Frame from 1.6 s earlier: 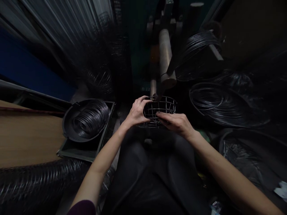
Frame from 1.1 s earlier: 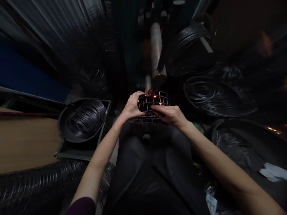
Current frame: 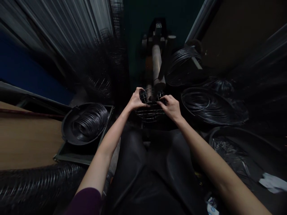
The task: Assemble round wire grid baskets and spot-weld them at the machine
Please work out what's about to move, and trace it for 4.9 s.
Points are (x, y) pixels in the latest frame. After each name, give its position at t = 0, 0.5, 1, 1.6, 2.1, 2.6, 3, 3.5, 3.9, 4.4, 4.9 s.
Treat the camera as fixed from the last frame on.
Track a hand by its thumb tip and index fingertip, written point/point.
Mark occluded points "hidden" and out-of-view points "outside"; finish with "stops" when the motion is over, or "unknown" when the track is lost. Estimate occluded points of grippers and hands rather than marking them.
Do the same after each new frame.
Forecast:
round wire grid basket: (150, 106) (150, 104) (147, 114) (154, 118) (155, 114) (156, 118) (154, 113) (153, 112) (151, 112) (150, 108) (152, 104)
left hand: (149, 106)/(143, 91) (140, 113)/(130, 98) (141, 123)/(134, 105) (151, 126)/(150, 112) (149, 122)/(149, 109) (150, 123)/(150, 110) (149, 119)/(148, 105) (148, 116)/(148, 102) (149, 114)/(146, 100) (150, 110)/(145, 93) (151, 104)/(147, 87)
right hand: (157, 101)/(159, 101) (182, 123)/(175, 127) (174, 141)/(172, 132) (154, 125)/(152, 120) (155, 120)/(155, 119) (155, 121)/(153, 118) (155, 117)/(152, 113) (154, 114)/(152, 110) (158, 112)/(159, 110) (157, 106)/(160, 105) (166, 104)/(169, 100)

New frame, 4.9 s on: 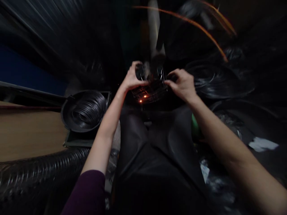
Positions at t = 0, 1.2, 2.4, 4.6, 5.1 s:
round wire grid basket: (150, 84) (149, 76) (149, 76) (155, 107) (153, 106)
left hand: (149, 83)/(142, 62) (96, 117)/(95, 117) (113, 111)/(109, 110) (148, 116)/(143, 97) (148, 113)/(141, 95)
right hand: (165, 81)/(169, 76) (135, 132)/(131, 129) (139, 129)/(137, 127) (215, 123)/(212, 124) (230, 124)/(226, 123)

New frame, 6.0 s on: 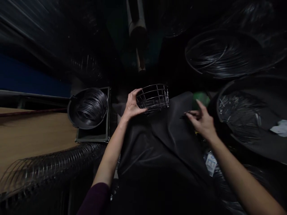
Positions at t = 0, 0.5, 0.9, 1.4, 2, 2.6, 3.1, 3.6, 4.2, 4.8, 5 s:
round wire grid basket: (152, 99) (152, 94) (150, 92) (149, 83) (146, 83) (144, 75) (143, 76) (141, 86) (151, 88) (151, 81) (150, 81)
short metal wire piece: (184, 115) (156, 99) (145, 92) (142, 81) hidden hidden hidden hidden hidden hidden hidden
left hand: (149, 109)/(141, 89) (145, 103)/(145, 86) (141, 101)/(139, 85) (139, 93)/(136, 76) (138, 89)/(134, 72) (135, 79)/(130, 61) (132, 88)/(118, 69) (133, 99)/(119, 78) (144, 98)/(140, 82) (142, 91)/(138, 75) (142, 89)/(137, 73)
right hand: (187, 114)/(193, 102) (158, 100)/(155, 100) (151, 98)/(145, 92) (148, 86)/(143, 82) (148, 82)/(145, 79) (148, 69)/(148, 68) (178, 89)/(174, 94) (171, 110)/(168, 103) (152, 96)/(148, 91) (150, 86)/(147, 85) (149, 85)/(146, 83)

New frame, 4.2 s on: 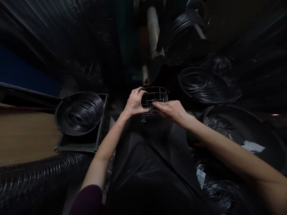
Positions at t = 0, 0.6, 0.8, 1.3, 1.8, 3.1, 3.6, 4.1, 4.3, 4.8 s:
round wire grid basket: (153, 102) (154, 96) (153, 95) (150, 94) (148, 91) (145, 85) (146, 97) (156, 114) (156, 114) (151, 105)
short metal wire piece: hidden hidden hidden hidden hidden hidden hidden hidden (171, 121) (149, 105)
left hand: (149, 109)/(148, 94) (148, 102)/(147, 88) (148, 101)/(146, 86) (148, 99)/(145, 81) (148, 92)/(144, 72) (136, 95)/(126, 80) (137, 105)/(131, 87) (149, 119)/(149, 104) (149, 120)/(149, 103) (145, 112)/(144, 99)
right hand: (157, 108)/(153, 104) (156, 100)/(153, 99) (156, 99)/(151, 96) (155, 96)/(152, 93) (156, 87)/(156, 85) (199, 122)/(201, 124) (216, 124)/(216, 122) unknown

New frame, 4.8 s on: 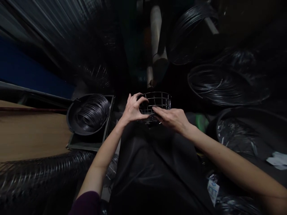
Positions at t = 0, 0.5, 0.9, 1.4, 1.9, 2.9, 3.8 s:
round wire grid basket: (155, 107) (157, 101) (155, 98) (154, 99) (153, 98) (151, 90) (152, 105)
short metal wire piece: (152, 108) (153, 103) (152, 99) hidden hidden hidden hidden
left hand: (148, 116)/(147, 102) (150, 110)/(149, 97) (149, 105)/(148, 91) (149, 105)/(148, 91) (148, 101)/(146, 88) (140, 93)/(131, 74) (144, 113)/(145, 101)
right hand: (155, 115)/(152, 108) (161, 109)/(153, 105) (161, 103)/(153, 100) (159, 102)/(152, 99) (158, 99)/(154, 96) (184, 97)/(176, 101) (150, 110)/(151, 110)

